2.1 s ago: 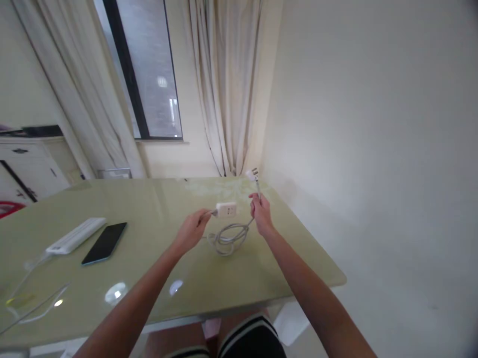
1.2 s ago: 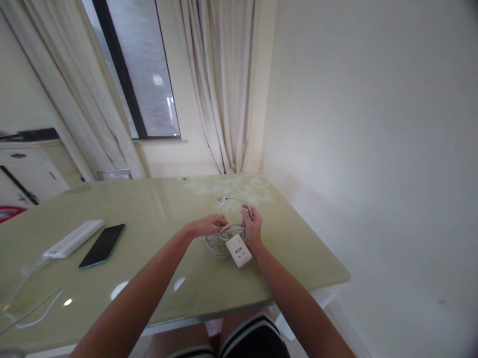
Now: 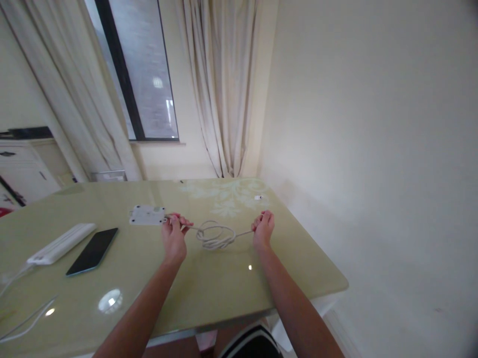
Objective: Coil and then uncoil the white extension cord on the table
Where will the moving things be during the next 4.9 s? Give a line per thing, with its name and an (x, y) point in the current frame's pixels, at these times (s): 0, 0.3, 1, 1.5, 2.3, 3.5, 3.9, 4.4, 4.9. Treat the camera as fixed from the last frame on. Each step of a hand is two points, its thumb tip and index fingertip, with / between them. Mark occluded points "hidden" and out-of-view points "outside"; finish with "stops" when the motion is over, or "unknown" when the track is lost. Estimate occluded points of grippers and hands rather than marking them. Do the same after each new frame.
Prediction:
white extension cord with socket block and plug: (214, 236) (229, 233) (236, 249) (203, 232) (162, 217) (216, 223) (217, 227) (217, 227) (225, 226)
left hand: (176, 214)/(180, 218) (222, 218)/(227, 220) (236, 265)/(236, 221) (204, 238)/(200, 207) (212, 228)/(211, 233) (206, 216)/(208, 216) (202, 214)/(202, 212) (186, 213)/(189, 215) (201, 219)/(204, 212)
right hand: (267, 209)/(263, 214) (255, 211)/(251, 209) (239, 223)/(233, 224) (256, 212)/(252, 212) (232, 211)/(240, 221) (224, 214)/(224, 223) (220, 219)/(220, 219) (226, 213)/(219, 216) (231, 212)/(229, 203)

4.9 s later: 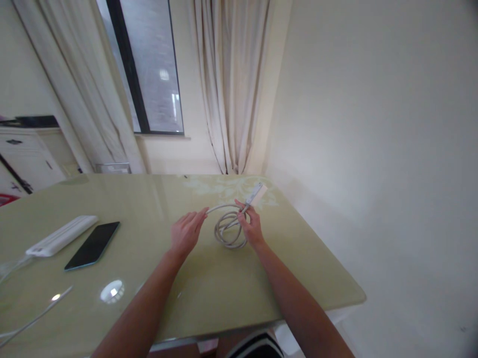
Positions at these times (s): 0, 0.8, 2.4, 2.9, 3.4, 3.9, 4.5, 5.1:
white extension cord with socket block and plug: (231, 225) (234, 224) (217, 226) (226, 220) (218, 228) (223, 227) (221, 230) (218, 229)
left hand: (205, 217)/(208, 209) (217, 221)/(217, 207) (199, 213)/(190, 212) (220, 226)/(219, 228) (210, 216)/(207, 221) (197, 209)/(201, 215) (213, 223)/(216, 219) (210, 226)/(213, 220)
right hand: (238, 211)/(235, 201) (236, 210)/(234, 203) (240, 206)/(245, 205) (243, 205)/(247, 206) (223, 219)/(228, 220) (243, 205)/(242, 212) (229, 213)/(229, 217) (221, 217)/(228, 224)

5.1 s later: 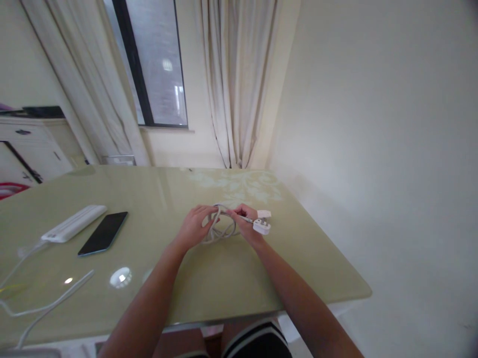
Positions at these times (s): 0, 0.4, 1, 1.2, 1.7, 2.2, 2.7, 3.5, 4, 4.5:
white extension cord with socket block and plug: (223, 222) (225, 223) (221, 220) (222, 222) (220, 221) (222, 222) (241, 208) (243, 206) (245, 203) (238, 202)
left hand: (216, 219)/(218, 213) (218, 218)/(219, 216) (212, 215)/(213, 210) (216, 218)/(219, 212) (217, 221)/(214, 210) (211, 213)/(205, 204) (189, 212)/(184, 207) (233, 229)/(227, 241) (231, 226)/(226, 235) (221, 215)/(222, 225)
right hand: (228, 210)/(234, 217) (225, 219)/(230, 214) (227, 215)/(233, 212) (222, 218)/(226, 215) (223, 219)/(221, 210) (228, 215)/(226, 209) (253, 200)/(255, 196) (249, 203)/(251, 196) (250, 200)/(249, 197) (237, 207)/(236, 204)

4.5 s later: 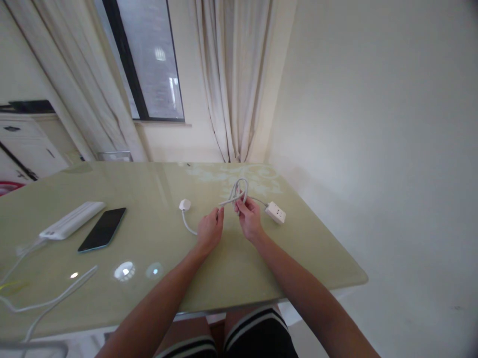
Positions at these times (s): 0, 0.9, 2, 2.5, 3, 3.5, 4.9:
white extension cord with socket block and plug: (238, 196) (245, 200) (225, 206) (220, 209) (241, 199) (232, 204) (225, 212)
left hand: (221, 209)/(221, 219) (227, 218)/(216, 227) unknown
right hand: (236, 201)/(235, 198) (254, 193)/(252, 193) (229, 211)/(226, 207) (231, 206)/(226, 212) (254, 192)/(249, 198) (244, 197)/(236, 205) (262, 197)/(257, 196)

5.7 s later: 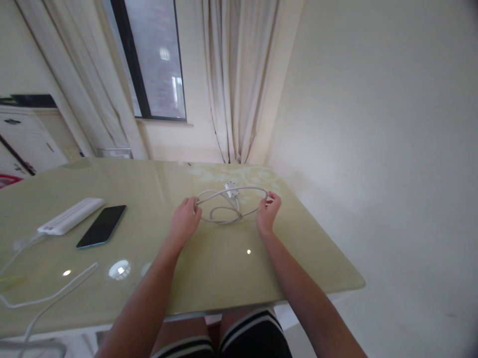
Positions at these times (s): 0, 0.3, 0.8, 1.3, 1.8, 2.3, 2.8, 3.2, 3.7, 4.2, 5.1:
white extension cord with socket block and plug: (226, 207) (226, 202) (225, 207) (227, 208) (227, 209) (225, 202) (220, 192) (217, 194) (210, 197) (209, 182) (224, 193)
left hand: (196, 206)/(199, 204) (205, 203)/(206, 195) (210, 205)/(211, 204) (207, 201)/(207, 201) (198, 200)/(202, 205) (197, 208)/(199, 203) (200, 203)/(199, 204) (205, 203)/(202, 206) (201, 199)/(201, 198) (199, 162)/(199, 170) (199, 159)/(201, 168)
right hand: (264, 198)/(268, 193) (223, 223)/(213, 215) (233, 205)/(234, 202) (263, 194)/(262, 196) (277, 196)/(266, 202) (302, 192)/(288, 194) (281, 194)/(273, 198) (238, 201)/(237, 200) (211, 192)/(210, 193) (240, 169)/(235, 168) (248, 172)/(248, 177)

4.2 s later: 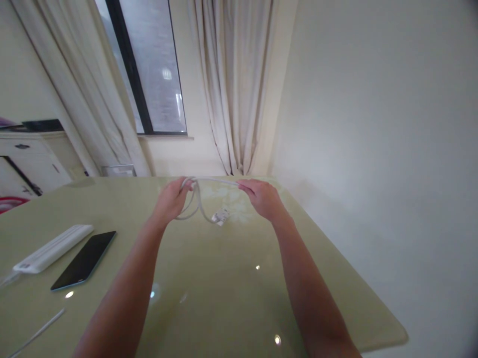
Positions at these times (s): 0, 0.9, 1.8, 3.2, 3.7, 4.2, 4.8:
white extension cord with socket block and plug: (203, 203) (220, 215) (217, 223) (217, 224) (211, 242) (215, 252) (227, 265)
left hand: (191, 182)/(193, 189) (191, 178)/(194, 187) (216, 185)/(217, 192) (219, 185)/(231, 181) (199, 174)/(200, 189) (177, 162)/(185, 178) (202, 183)/(200, 190)
right hand: (237, 187)/(232, 185) (246, 190)/(247, 194) (226, 199)/(225, 207) (222, 191)/(219, 203) (237, 222)/(241, 214) (248, 214)/(252, 205) (281, 165)/(290, 154)

